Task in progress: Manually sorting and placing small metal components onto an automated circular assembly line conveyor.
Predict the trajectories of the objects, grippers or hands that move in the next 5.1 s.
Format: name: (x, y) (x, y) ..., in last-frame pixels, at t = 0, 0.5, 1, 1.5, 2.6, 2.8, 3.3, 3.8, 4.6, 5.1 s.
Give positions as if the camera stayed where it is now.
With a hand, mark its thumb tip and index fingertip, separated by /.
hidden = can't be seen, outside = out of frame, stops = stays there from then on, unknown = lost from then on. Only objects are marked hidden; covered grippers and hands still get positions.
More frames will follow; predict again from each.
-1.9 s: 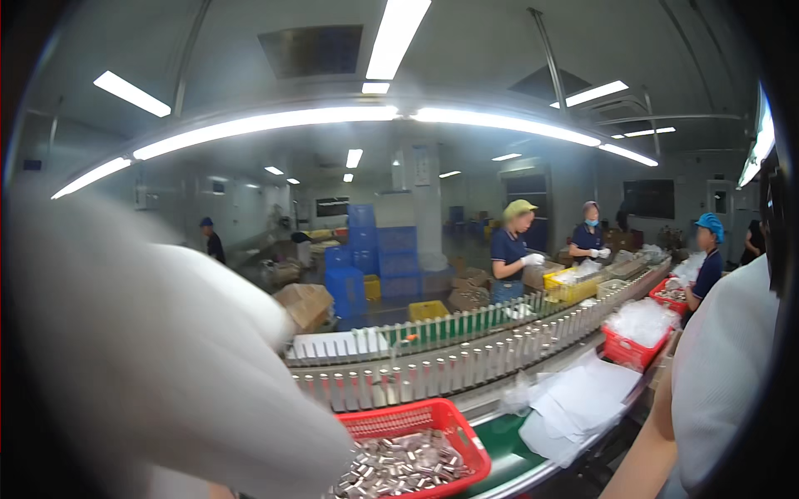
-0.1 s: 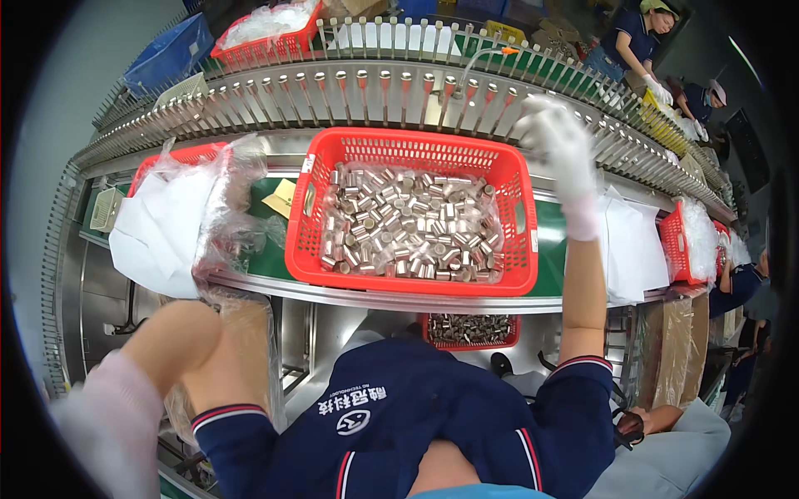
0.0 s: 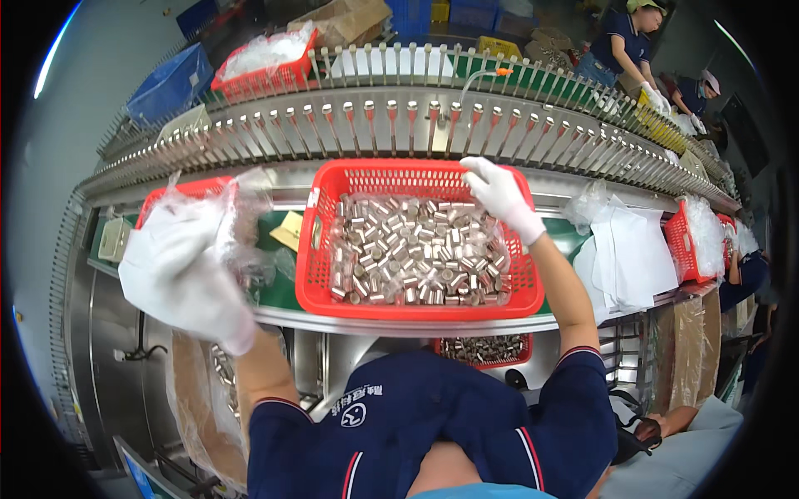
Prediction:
right hand: (466, 165)/(460, 154) (448, 119)/(460, 117) (489, 120)/(497, 122) (464, 159)/(471, 158) (447, 178)/(457, 172) (472, 127)/(477, 116) (508, 121)/(512, 126) (528, 100)/(537, 111) (397, 117)/(401, 111) (436, 117)/(444, 117)

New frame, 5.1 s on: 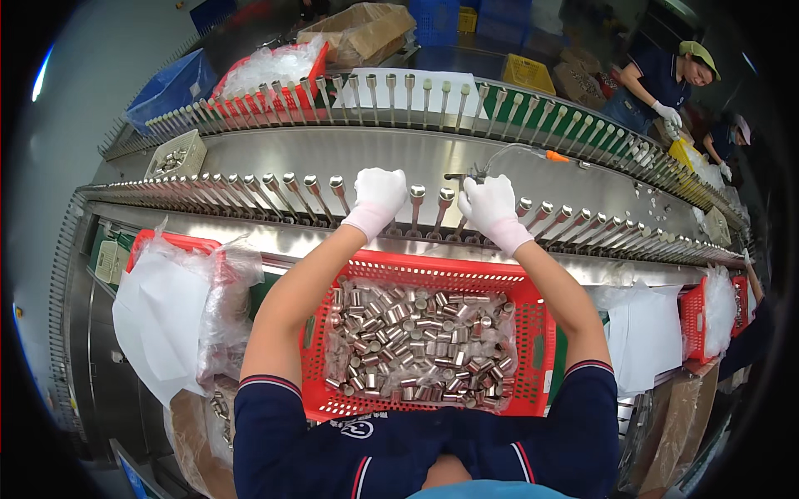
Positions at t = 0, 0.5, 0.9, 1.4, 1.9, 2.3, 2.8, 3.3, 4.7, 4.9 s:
small silver metal cap: hidden hidden hidden hidden hidden hidden hidden hidden (417, 312) (459, 272)
left hand: (401, 187)/(393, 186) (453, 200)/(448, 202) (487, 214)/(483, 215) (385, 215)/(380, 194) (476, 174)/(461, 180) (394, 351)/(382, 346) (390, 187)/(379, 187) (409, 337)/(393, 330) (399, 185)/(386, 184) (412, 192)/(403, 194)
right hand: (466, 194)/(475, 195) (519, 204)/(526, 208) (550, 208)/(552, 194) (480, 193)/(489, 196) (443, 345)/(445, 332) (403, 191)/(409, 174) (453, 197)/(462, 199) (392, 184)/(390, 169) (416, 312)/(433, 302) (455, 274)/(456, 263)

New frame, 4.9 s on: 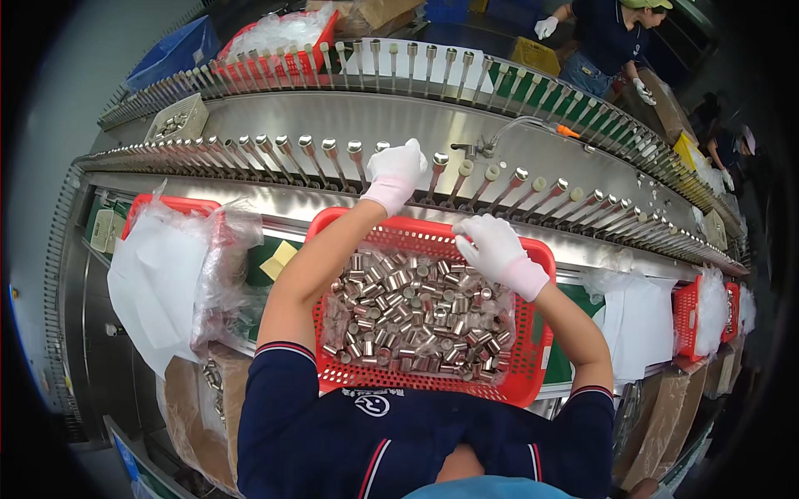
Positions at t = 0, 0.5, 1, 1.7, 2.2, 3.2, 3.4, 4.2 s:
small silver metal cap: (463, 237) (486, 165) hidden hidden hidden hidden hidden hidden
left hand: (417, 155)/(408, 157) (392, 163)/(382, 145) (437, 163)/(428, 162) (401, 158)/(386, 143) (446, 179)/(435, 175) (412, 190)/(393, 190) (397, 317)/(384, 311) (435, 171)/(414, 169)
right hand: (459, 239)/(460, 228) (485, 166)/(493, 169) (542, 174)/(541, 168) (428, 230)/(443, 224) (463, 214)/(460, 205) (444, 286)/(447, 279) (389, 173)/(392, 157) (440, 263)/(440, 252)

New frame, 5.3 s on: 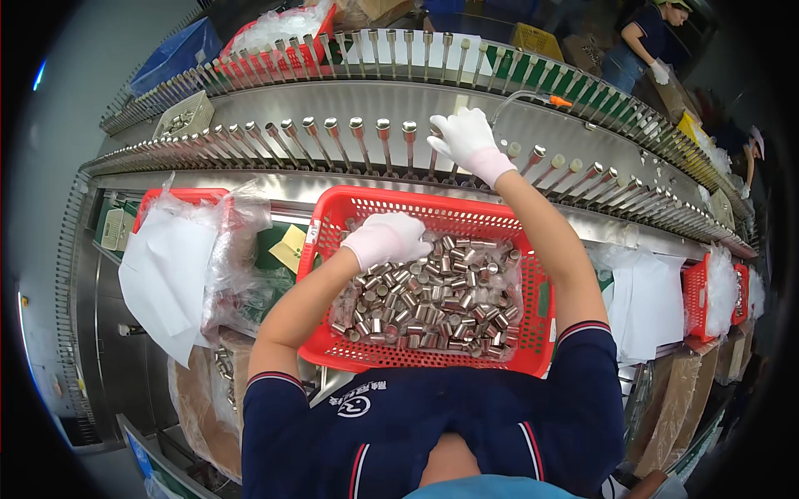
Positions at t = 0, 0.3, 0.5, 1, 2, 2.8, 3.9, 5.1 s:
left hand: (427, 239)/(414, 234) (448, 146)/(439, 138) (471, 135)/(463, 133) (394, 259)/(383, 258) (392, 200)/(379, 193) (407, 262)/(393, 263) (386, 135)/(367, 125) (420, 265)/(406, 263)
right hand: (436, 137)/(442, 123) (457, 137)/(468, 136) (464, 263)/(470, 256) (402, 131)/(408, 123) (394, 127)/(404, 125) (420, 133)/(425, 124) (435, 192)/(453, 189) (436, 130)/(446, 125)

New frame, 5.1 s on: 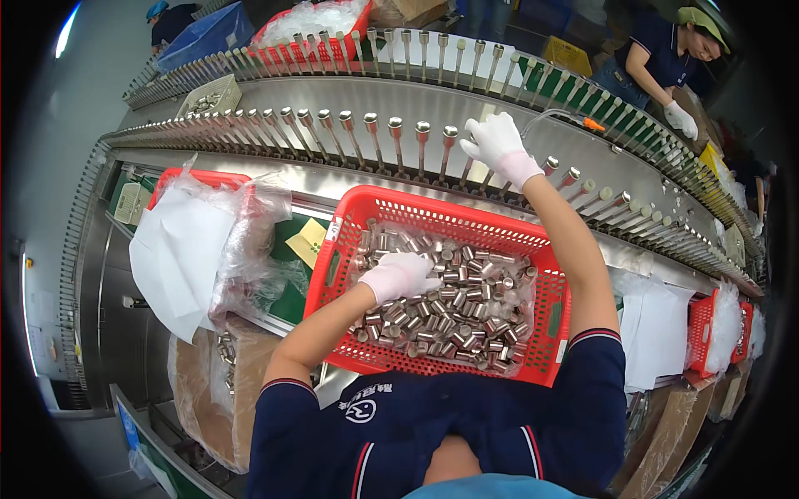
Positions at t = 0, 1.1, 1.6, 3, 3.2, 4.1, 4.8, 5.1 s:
left hand: (439, 272)/(424, 269) (401, 144)/(388, 139) (458, 143)/(450, 141) (527, 193)/(526, 178) (466, 242)/(458, 241) (421, 265)/(407, 260) (488, 141)/(471, 141) (415, 276)/(403, 274)
right hand: (469, 139)/(478, 135) (477, 163)/(490, 160) (501, 198)/(502, 199) (547, 189)/(545, 176) (478, 144)/(483, 135) (459, 139)/(466, 130) (486, 164)/(487, 155) (427, 137)/(434, 127)

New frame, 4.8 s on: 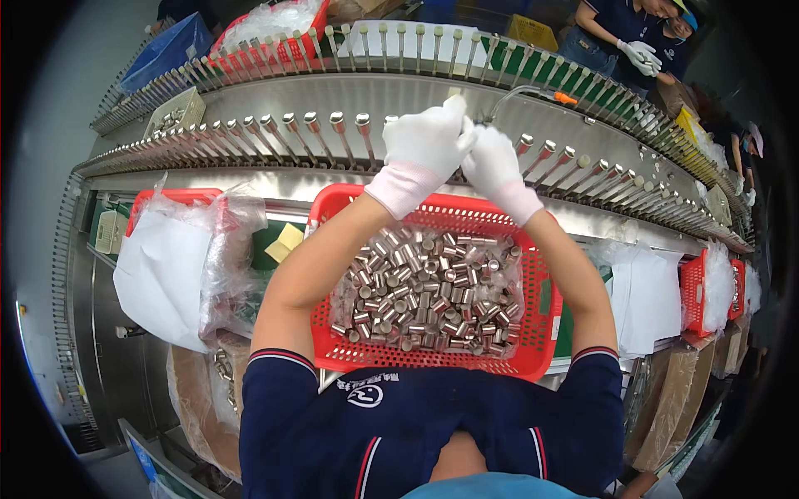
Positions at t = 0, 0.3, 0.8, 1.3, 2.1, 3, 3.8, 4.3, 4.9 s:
small silver metal cap: hidden hidden hidden hidden hidden hidden (429, 286) (431, 157) (428, 131)
small silver metal cap: hidden hidden hidden hidden hidden hidden hidden (412, 219) (349, 124)
left hand: (456, 126)/(438, 128) (398, 271)/(386, 271) (425, 132)/(419, 131) (472, 233)/(456, 231) (372, 111)/(359, 115) (428, 119)/(413, 122) (363, 121)/(347, 116) (422, 216)/(405, 218) (352, 147)/(333, 119)
right hand: (456, 150)/(457, 140) (393, 129)/(399, 118) (448, 183)/(462, 179) (464, 129)/(469, 116) (425, 202)/(425, 185) (440, 141)/(441, 125) (429, 294)/(432, 279) (416, 159)/(413, 143) (421, 132)/(430, 129)

